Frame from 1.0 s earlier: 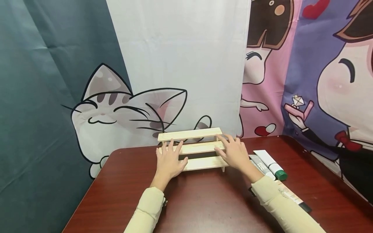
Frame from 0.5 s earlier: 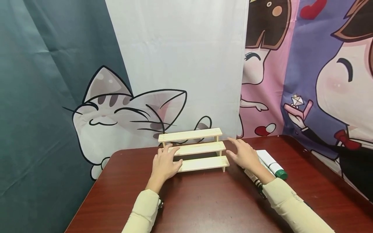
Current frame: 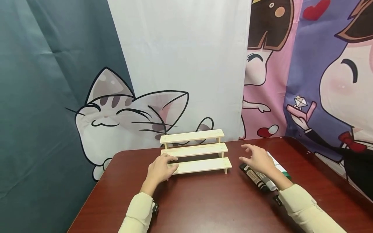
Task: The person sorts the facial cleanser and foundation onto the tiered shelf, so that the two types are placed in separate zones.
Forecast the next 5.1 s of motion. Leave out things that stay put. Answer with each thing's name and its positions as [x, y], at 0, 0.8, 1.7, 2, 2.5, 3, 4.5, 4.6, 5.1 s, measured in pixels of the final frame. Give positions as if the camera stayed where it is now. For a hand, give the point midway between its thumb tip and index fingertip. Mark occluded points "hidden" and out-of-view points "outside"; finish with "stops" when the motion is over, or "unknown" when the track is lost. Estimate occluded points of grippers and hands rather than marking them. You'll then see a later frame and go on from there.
translucent gray cleanser tube: [268, 183] [268, 183] [268, 183] [258, 177] [256, 177] [255, 177] [256, 177] [256, 176] [252, 171]
left hand: [177, 163] [171, 170] [168, 170] stops
right hand: [241, 153] [253, 163] [257, 171] [257, 172] [255, 173] [254, 173] [253, 172] [253, 171] [250, 166]

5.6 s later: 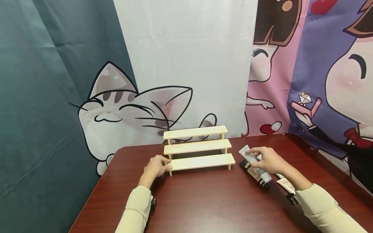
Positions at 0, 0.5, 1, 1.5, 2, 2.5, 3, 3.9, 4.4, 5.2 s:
translucent gray cleanser tube: [256, 164] [250, 164] [246, 162] [241, 158] [236, 155] [232, 151] [227, 147] [218, 145] [214, 142] [208, 140]
right hand: [249, 160] [244, 159] [240, 157] [236, 153] [233, 150] [229, 145] [224, 140] [216, 138] [213, 137] [207, 133]

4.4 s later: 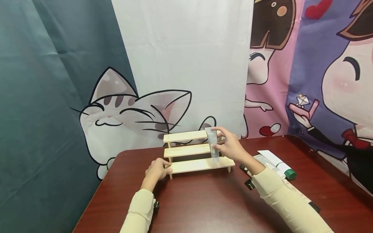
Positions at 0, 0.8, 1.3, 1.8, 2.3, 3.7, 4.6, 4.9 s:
translucent gray cleanser tube: [213, 144] [207, 142] [203, 138] [197, 135] [193, 134] [182, 126] [178, 124] [177, 123]
right hand: [212, 139] [206, 135] [202, 133] [197, 131] [193, 128] [184, 123] [178, 119] [178, 119]

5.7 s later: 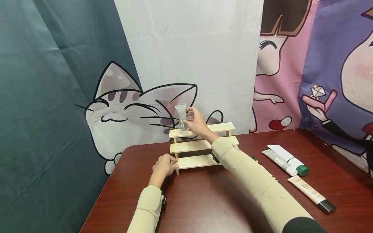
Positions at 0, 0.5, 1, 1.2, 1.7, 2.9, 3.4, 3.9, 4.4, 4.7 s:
right hand: [184, 116] [186, 119] [191, 122] [193, 123] [201, 125] [235, 135] [249, 139] [262, 144] [268, 152] [271, 153]

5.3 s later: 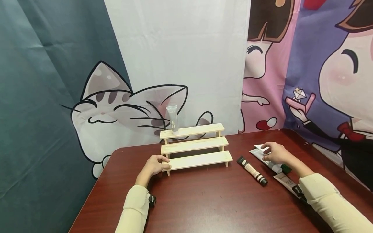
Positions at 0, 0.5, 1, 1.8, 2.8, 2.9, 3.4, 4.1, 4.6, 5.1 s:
translucent gray cleanser tube: [266, 161] [262, 162] [262, 162] [260, 162] [254, 155] [253, 155] [246, 150] [237, 145] [228, 141] [220, 136]
right hand: [263, 156] [262, 159] [260, 160] [254, 161] [249, 152] [248, 151] [242, 147] [233, 142] [225, 138] [218, 134]

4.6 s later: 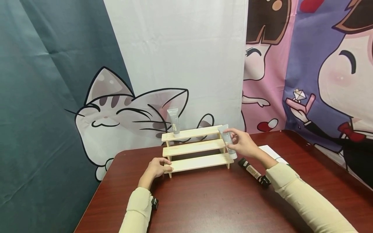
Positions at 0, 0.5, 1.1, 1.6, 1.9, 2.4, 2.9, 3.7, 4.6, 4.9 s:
translucent gray cleanser tube: [228, 142] [220, 138] [212, 134] [206, 130] [201, 127] [197, 123] [194, 122] stops
right hand: [225, 140] [218, 136] [210, 131] [204, 128] [200, 124] [196, 121] [193, 120] [191, 120] [194, 123] [195, 125]

